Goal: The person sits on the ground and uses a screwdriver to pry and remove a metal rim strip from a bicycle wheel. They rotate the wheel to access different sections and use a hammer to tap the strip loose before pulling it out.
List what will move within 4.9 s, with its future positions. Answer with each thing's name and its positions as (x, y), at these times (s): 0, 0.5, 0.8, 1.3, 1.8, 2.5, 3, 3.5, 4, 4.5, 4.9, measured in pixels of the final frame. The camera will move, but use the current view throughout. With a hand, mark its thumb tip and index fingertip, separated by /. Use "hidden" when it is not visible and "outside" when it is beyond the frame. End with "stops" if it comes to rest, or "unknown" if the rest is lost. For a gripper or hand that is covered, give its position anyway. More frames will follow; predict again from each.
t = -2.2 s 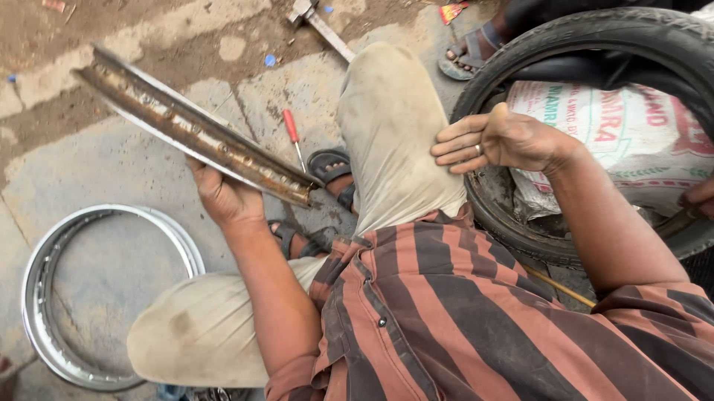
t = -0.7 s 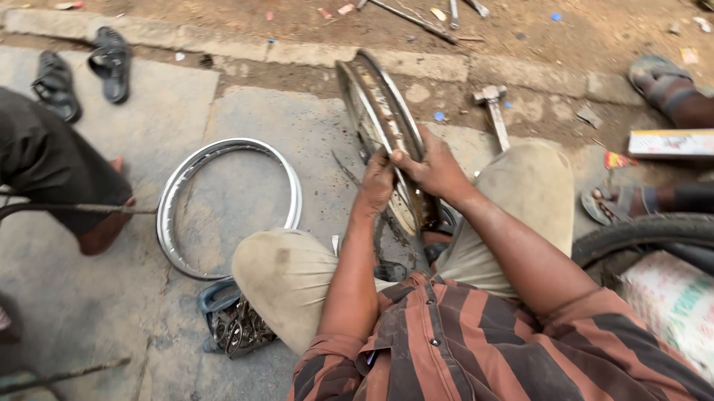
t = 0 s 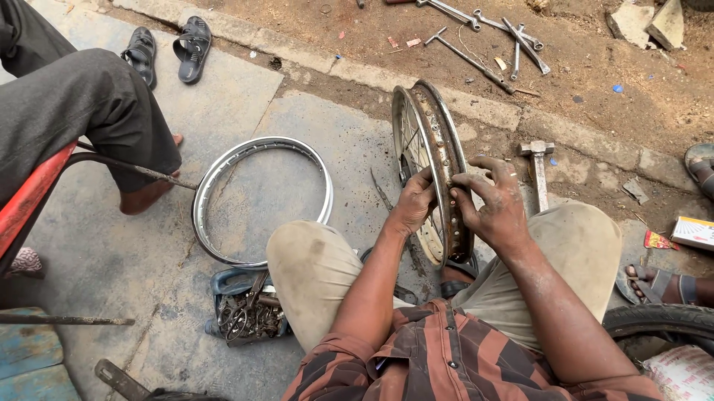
rusty spoked metal wheel: (431, 173) (431, 176) (433, 168) (446, 165) stops
left hand: (443, 181)/(450, 174) (448, 182)/(456, 176) (445, 179)/(454, 170) (458, 184)/(469, 176) (456, 178)/(464, 164) (456, 180)/(465, 168) (452, 180)/(461, 172) stops
right hand: (454, 192)/(455, 178) (457, 194)/(455, 180) (502, 273)/(457, 189) outside/(646, 24) (471, 187)/(470, 163) (469, 192)/(465, 177) (471, 191)/(469, 179) (472, 191)/(472, 176) (472, 191)/(471, 178) (470, 190)/(473, 177) (468, 191)/(467, 178)

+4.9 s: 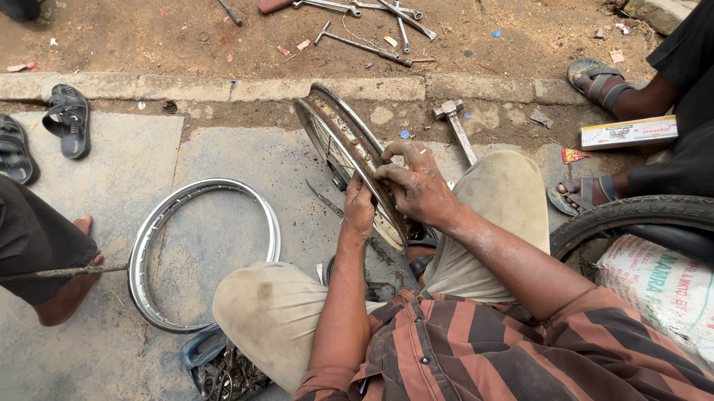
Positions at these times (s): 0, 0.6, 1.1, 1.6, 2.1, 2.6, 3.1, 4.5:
left hand: (371, 176)/(380, 167) (372, 179)/(380, 167) (374, 176)/(381, 168) (375, 177)/(382, 168) (378, 178)/(386, 165) (379, 179)/(388, 164) (378, 174)/(386, 161) (320, 170)/(318, 187)
right hand: (385, 185)/(378, 174) (388, 191)/(379, 184) (386, 186)/(378, 176) (391, 188)/(380, 184) (391, 181)/(377, 177) (388, 178)/(383, 170) (382, 170)/(386, 166) (339, 196)/(336, 189)

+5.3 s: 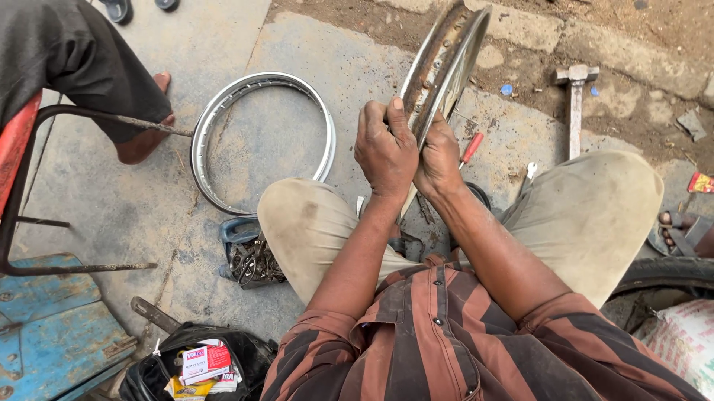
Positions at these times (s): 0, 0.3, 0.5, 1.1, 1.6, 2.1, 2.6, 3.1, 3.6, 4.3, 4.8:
rusty spoked metal wheel: (437, 89) (433, 83) (426, 92) (393, 148) (378, 124) (394, 128) (427, 147) (423, 149) (424, 149) (426, 151) (402, 158)
red-handled screwdriver: (467, 154) (467, 154) (467, 154) (467, 154) (464, 155) (506, 98) (462, 96) (450, 107) (452, 106) (440, 114) (413, 137)
left hand: (397, 101)/(391, 118) (393, 105)/(386, 120) (388, 106)/(384, 120) (346, 109)/(344, 113) (378, 97)/(353, 89) (421, 116)/(408, 100) (470, 164)/(451, 131) (473, 165)/(445, 129) (474, 166)/(447, 132) (472, 171)/(451, 133) (413, 162)/(398, 125)
right hand: (414, 117)/(408, 105) (412, 122)/(406, 108) (406, 117)/(401, 103) (419, 118)/(419, 118) (451, 163)/(460, 155) (509, 77)/(526, 72) (501, 78)/(499, 103) (474, 86)/(477, 102) (475, 79)/(485, 105) (456, 127)/(461, 131) (438, 127)/(434, 114)

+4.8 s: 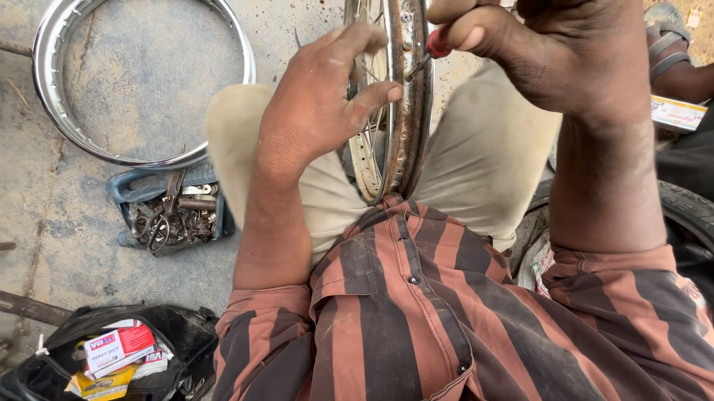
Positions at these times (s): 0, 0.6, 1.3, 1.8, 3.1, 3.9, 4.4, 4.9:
rusty spoked metal wheel: (388, 89) (424, 105) (453, 130) (436, 147) (427, 116) (499, 123) (459, 122) (451, 119)
red-handled screwdriver: (433, 51) (496, 58) outside hidden (520, 75) (594, 57) (566, 77) (589, 49)
left hand: (401, 94)/(377, 45) (453, 91)/(449, 65) (433, 114)/(434, 69) (446, 105)/(450, 69) (448, 101)/(447, 73) unknown
right hand: (475, 34)/(461, 19) (496, 49)/(482, 6) (566, 93)/(557, 35) (494, 59)/(497, 8) (526, 24)/outside outside (523, 37)/outside (547, 38)/outside

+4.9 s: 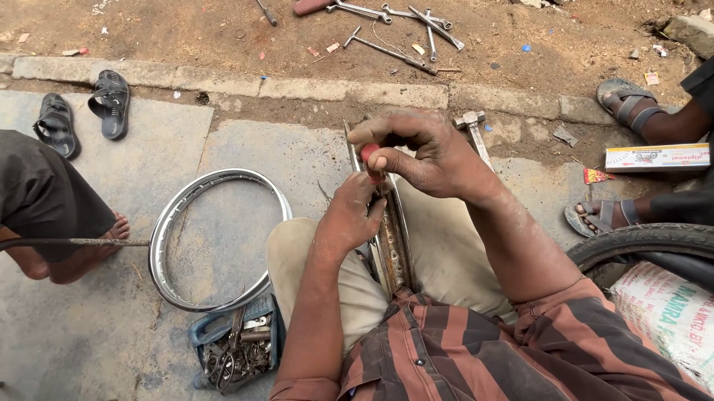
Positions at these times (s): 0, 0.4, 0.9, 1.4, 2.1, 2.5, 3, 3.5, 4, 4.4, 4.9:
rusty spoked metal wheel: (382, 214) (375, 207) (378, 208) (384, 205) (379, 204) (369, 201) (359, 217) (367, 211) stops
red-handled screwdriver: (375, 167) (397, 151) (437, 204) (444, 199) (420, 185) (412, 178) (406, 206) (435, 175) (431, 171) (418, 177) (438, 163)
left hand: (383, 203)/(385, 182) (387, 201)/(361, 166) (376, 204)/(383, 191) (387, 201)/(385, 189) (380, 198)/(379, 189) (391, 208)/(386, 196) (392, 210)/(402, 204) (385, 203)/(406, 192) stops
right hand: (372, 164)/(357, 139) (403, 148)/(386, 113) (386, 206)/(384, 188) (394, 202)/(384, 185) (394, 191)/(389, 180) (393, 178)/(385, 165) (380, 210)/(371, 192) (377, 185)/(392, 181) (379, 185)/(387, 175) (378, 189)/(375, 186) (391, 177)/(401, 171)

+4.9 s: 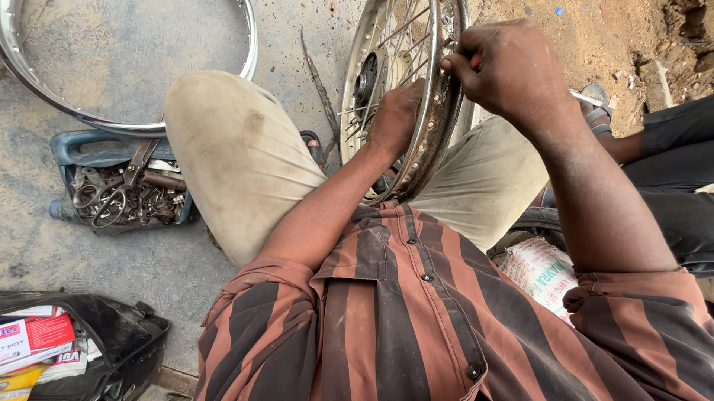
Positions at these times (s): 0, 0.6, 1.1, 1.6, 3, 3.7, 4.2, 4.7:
rusty spoked metal wheel: (402, 84) (402, 85) (405, 83) (405, 84) (403, 86) (409, 102) (406, 91) (408, 79)
red-handled screwdriver: (524, 78) (518, 80) (524, 75) (513, 78) (502, 74) (503, 64) (500, 69) (506, 77)
left hand: (421, 88)/(430, 94) (424, 86)/(427, 96) (425, 91)/(431, 98) (424, 89)/(434, 96) (419, 86)/(430, 99) (397, 76)/(400, 77) (426, 75)/(430, 74) (436, 81)/(444, 75)
right hand: (458, 63)/(473, 62) (447, 64)/(462, 61) (450, 76)/(476, 62) (470, 62)/(453, 62) (445, 69)/(459, 59) (466, 58)/(484, 38) (456, 64)/(468, 22) (455, 50)/(476, 64)

